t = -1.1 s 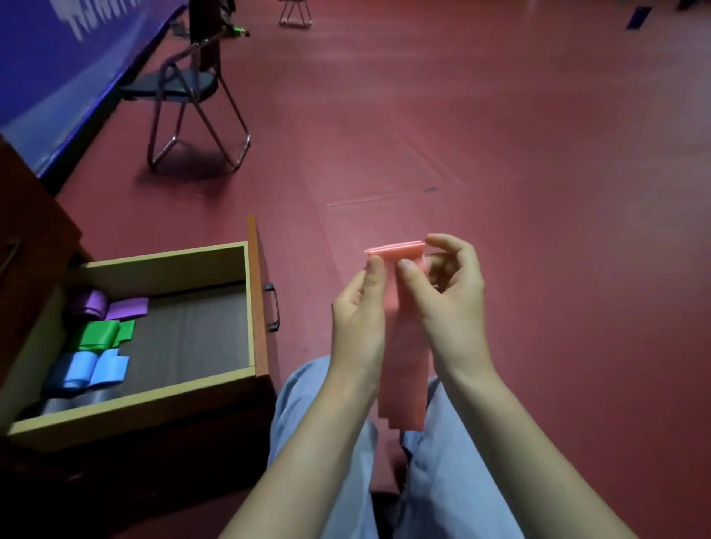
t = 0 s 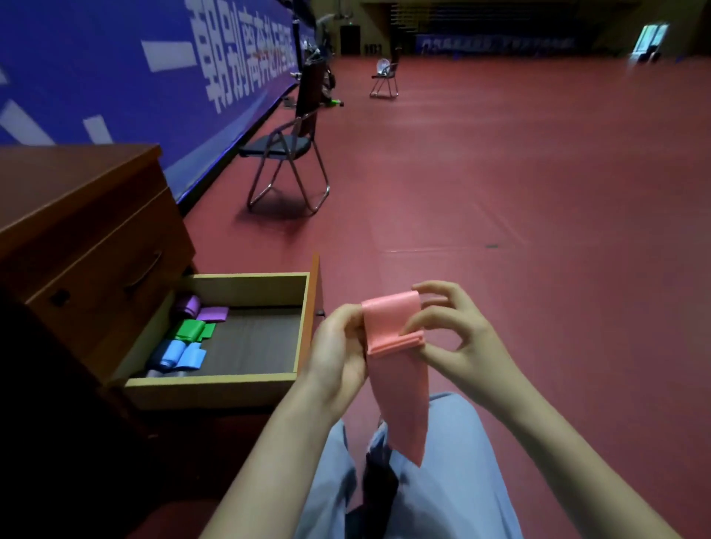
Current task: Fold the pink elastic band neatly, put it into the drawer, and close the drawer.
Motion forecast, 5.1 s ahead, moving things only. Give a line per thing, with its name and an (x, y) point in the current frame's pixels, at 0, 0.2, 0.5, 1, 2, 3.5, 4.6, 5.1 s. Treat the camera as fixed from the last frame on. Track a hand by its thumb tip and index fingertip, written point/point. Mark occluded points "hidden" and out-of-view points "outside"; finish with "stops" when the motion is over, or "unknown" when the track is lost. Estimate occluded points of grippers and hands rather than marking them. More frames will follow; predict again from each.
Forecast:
pink elastic band: (397, 361) (365, 357) (321, 356) (292, 354) (289, 380) (271, 375) (219, 340) (205, 359)
left hand: (375, 306)/(404, 305) (371, 322)/(397, 292) (338, 334)/(350, 313) (324, 329)/(335, 310) (322, 355)/(329, 343) (302, 369)/(307, 344) (223, 346)/(227, 339) (198, 363)/(195, 369)
right hand: (404, 342)/(404, 343) (379, 333)/(379, 327) (365, 351)/(341, 330) (329, 344)/(322, 335) (335, 357)/(322, 353) (316, 380)/(309, 346) (238, 347)/(252, 328) (215, 366)/(219, 360)

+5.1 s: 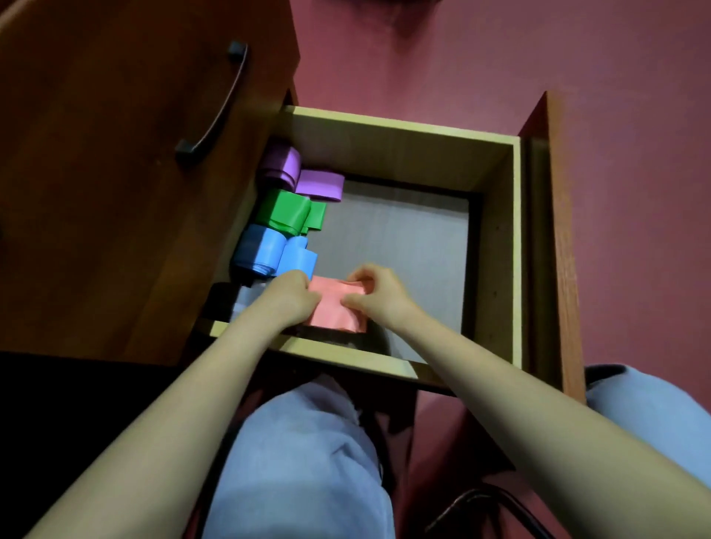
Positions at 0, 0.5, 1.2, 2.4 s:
pink elastic band: (337, 304) (335, 325) (376, 345) (376, 345)
wooden drawer with black handle: (383, 244) (383, 244) (396, 263) (314, 252)
left hand: (316, 291)/(312, 300) (308, 305)/(301, 298) (565, 362)/(546, 306) (370, 328)/(374, 250)
right hand: (342, 300)/(345, 285) (343, 322)/(341, 300) (544, 395)/(571, 310) (352, 368)/(367, 296)

